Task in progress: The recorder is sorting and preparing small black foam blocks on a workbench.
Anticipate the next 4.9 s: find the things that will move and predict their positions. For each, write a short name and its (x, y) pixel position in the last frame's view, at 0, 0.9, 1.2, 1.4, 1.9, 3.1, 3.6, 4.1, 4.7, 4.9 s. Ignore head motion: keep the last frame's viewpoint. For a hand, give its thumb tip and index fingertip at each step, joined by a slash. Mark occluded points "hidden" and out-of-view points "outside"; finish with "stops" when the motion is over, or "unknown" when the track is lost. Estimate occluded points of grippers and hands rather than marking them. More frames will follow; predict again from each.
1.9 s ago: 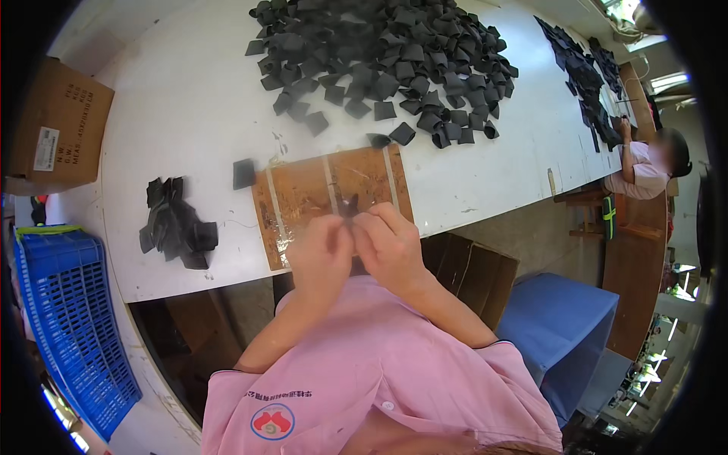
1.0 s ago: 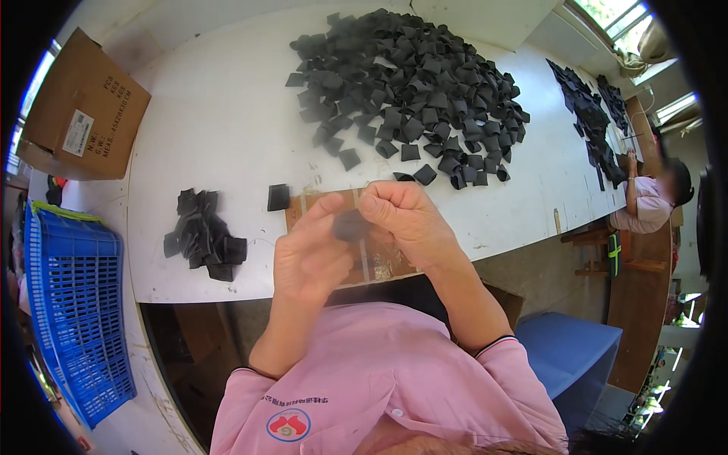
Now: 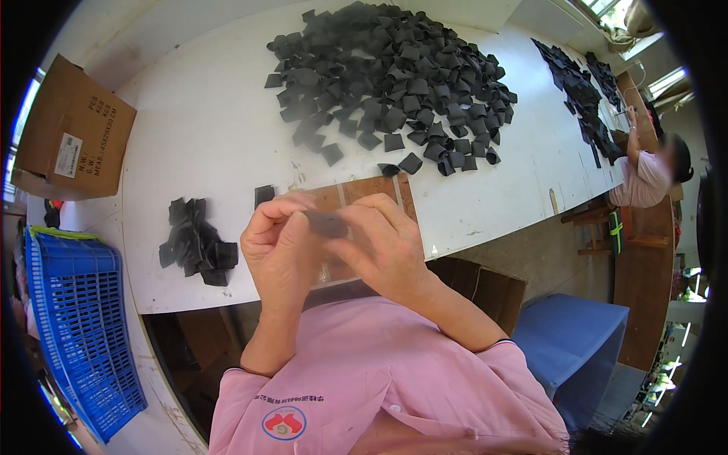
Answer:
small black foam piece: (326, 224) (322, 225) (335, 220) (322, 220) (330, 225) (369, 242) (369, 237) hidden hidden hidden
small black foam piece: (264, 196) (264, 196) (264, 196) (264, 196) (264, 196) (264, 196) (264, 196) (273, 200) (367, 250) (369, 255)
left hand: (310, 222)/(309, 212) (297, 234)/(300, 224) (321, 227)/(321, 218) (317, 233)/(311, 222) (331, 230)/(326, 219) (357, 251)/(356, 252) (310, 252)/(310, 253) (266, 206)/(262, 204) (341, 247)/(348, 250) (352, 254)/(354, 255)
right hand: (330, 244)/(344, 213) (333, 231)/(341, 222) (335, 227)/(342, 216) (332, 230)/(336, 218) (332, 228)/(341, 222) (384, 247)/(387, 239) (385, 240)/(388, 234) (379, 228)/(374, 230) (373, 242)/(360, 242) (374, 249)/(362, 250)

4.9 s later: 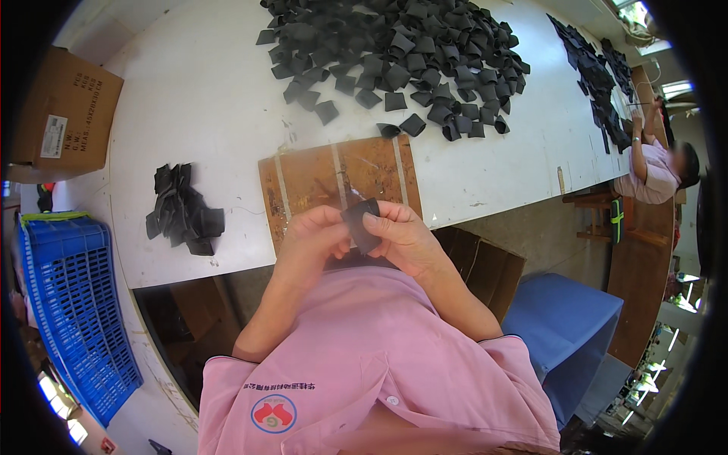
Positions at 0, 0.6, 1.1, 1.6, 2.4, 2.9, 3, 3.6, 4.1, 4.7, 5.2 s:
small black foam piece: (363, 224) (346, 198) (336, 215) (319, 192) (299, 182) (325, 188) (324, 182) hidden hidden hidden hidden
bunch of black foam pieces: hidden hidden hidden hidden hidden hidden hidden (192, 208) (277, 173) (271, 180) (269, 181)
left hand: (344, 223)/(346, 223) (338, 214)/(334, 210) (324, 212)/(318, 204) (299, 184)/(305, 170) (266, 185)/(273, 177) (305, 189)/(307, 179) (298, 192)/(295, 180) (212, 210)/(204, 204) (283, 194)/(279, 180) (249, 201)/(251, 189) (320, 240)/(328, 227)
right hand: (370, 217)/(356, 217) (359, 210)/(361, 203) (354, 200)/(358, 217) (329, 168)/(332, 189) (323, 201)/(331, 179) (340, 189)/(342, 179) (345, 182)/(351, 177) (383, 184)/(372, 195) (382, 192)/(373, 204) (352, 223)/(349, 232) (345, 216)/(338, 220)

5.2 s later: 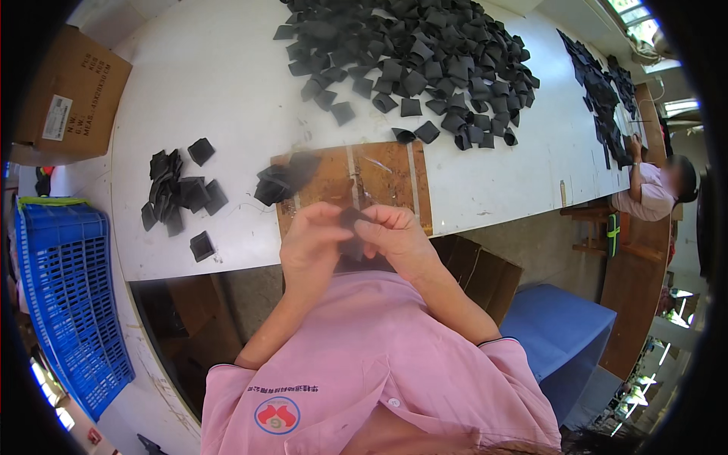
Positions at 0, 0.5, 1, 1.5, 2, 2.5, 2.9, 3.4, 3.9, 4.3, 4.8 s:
small black foam piece: (351, 223) (367, 221) (378, 218) (367, 205) (361, 199) (362, 207) (355, 218) (350, 193) (321, 179) (339, 194) (342, 197)
left hand: (334, 243)/(344, 231) (363, 234)/(358, 227) (366, 231)/(363, 225) (359, 230)/(357, 225) (350, 221)/(347, 218) (345, 216)/(341, 209) (328, 218)/(330, 208) (328, 192)/(327, 169) (281, 169)/(291, 166) (304, 201)/(307, 192) (324, 202)/(322, 191)
right hand: (362, 220)/(353, 224) (376, 224)/(372, 224) (387, 209)/(375, 216) (371, 230)/(374, 219) (365, 226)/(368, 214) (371, 217)/(373, 211) (370, 207)/(375, 223) (354, 178)/(354, 191) (343, 197)/(359, 170) (357, 203)/(360, 184) (351, 204)/(355, 187)

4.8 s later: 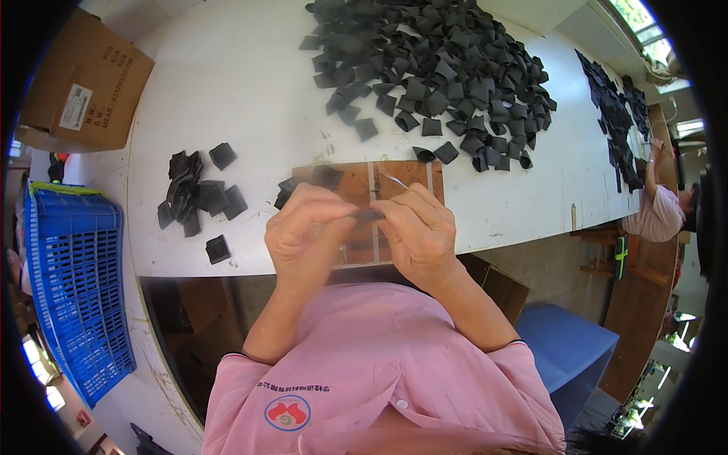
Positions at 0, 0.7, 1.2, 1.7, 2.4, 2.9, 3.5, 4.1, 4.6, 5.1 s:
small black foam piece: (223, 156) (236, 152) (382, 255) (396, 257) (383, 226) (381, 231) (394, 216) (365, 209) (380, 215) (373, 213)
left hand: (349, 218)/(349, 208) (239, 149)/(230, 155) (370, 239)/(383, 234) (384, 253)/(380, 251) (364, 228)/(361, 221) (354, 218)/(354, 200) (370, 210)/(366, 180) (325, 203)/(328, 205) (357, 219)/(348, 215) (345, 219)/(342, 214)
right hand: (375, 221)/(380, 206) (401, 222)/(393, 223) (400, 238)/(394, 239) (402, 231)/(402, 234) (391, 228)/(392, 221) (393, 213)/(392, 231) (386, 222)/(403, 187) (380, 213)/(386, 193) (383, 218)/(385, 198) (379, 217)/(384, 203)

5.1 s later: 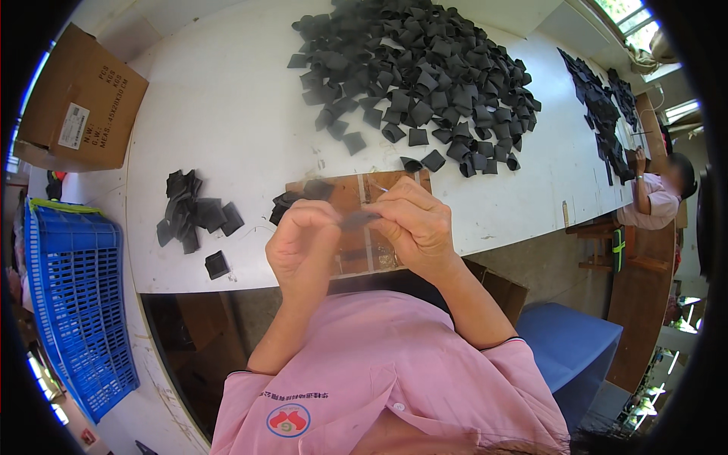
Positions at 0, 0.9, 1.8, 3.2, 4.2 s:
small black foam piece: hidden hidden (341, 215) (369, 250) (365, 225)
left hand: (333, 228)/(330, 223) (347, 215)/(343, 213) (323, 219)/(331, 213) (355, 245)/(353, 234) (353, 220)/(355, 207)
right hand: (366, 225)/(369, 210) (365, 214)/(374, 212) (367, 238)/(363, 245) (384, 246)/(380, 251) (352, 241)/(369, 207)

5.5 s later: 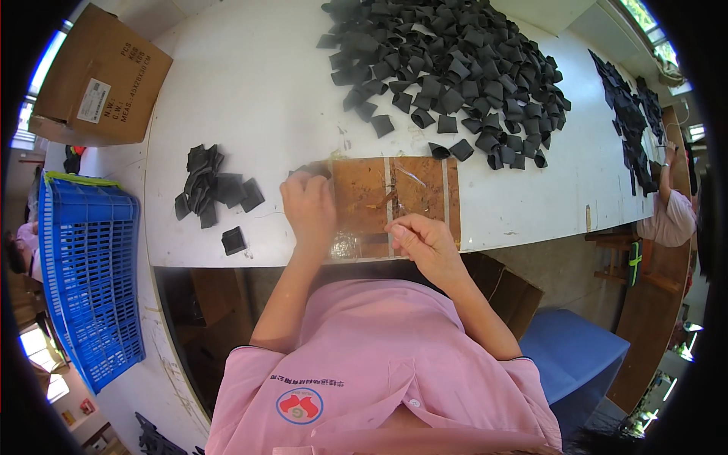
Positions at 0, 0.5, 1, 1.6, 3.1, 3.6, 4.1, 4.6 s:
small black foam piece: (318, 173) (379, 218) (383, 222) (385, 226) (376, 197) (379, 198) (377, 189) (413, 179)
left hand: (326, 186)/(321, 183) (359, 219)/(355, 213) (379, 228)/(375, 228) (373, 226)/(372, 217) (348, 200)/(351, 190) (375, 200)/(366, 195) (368, 188)/(366, 183) (349, 212)/(330, 178)
right hand: (396, 231)/(389, 231) (382, 235)/(397, 243) (386, 244)/(399, 238) (399, 220)/(397, 227) (391, 207)/(401, 202) (386, 206)/(392, 197) (385, 203)/(398, 203) (410, 201)/(417, 209)

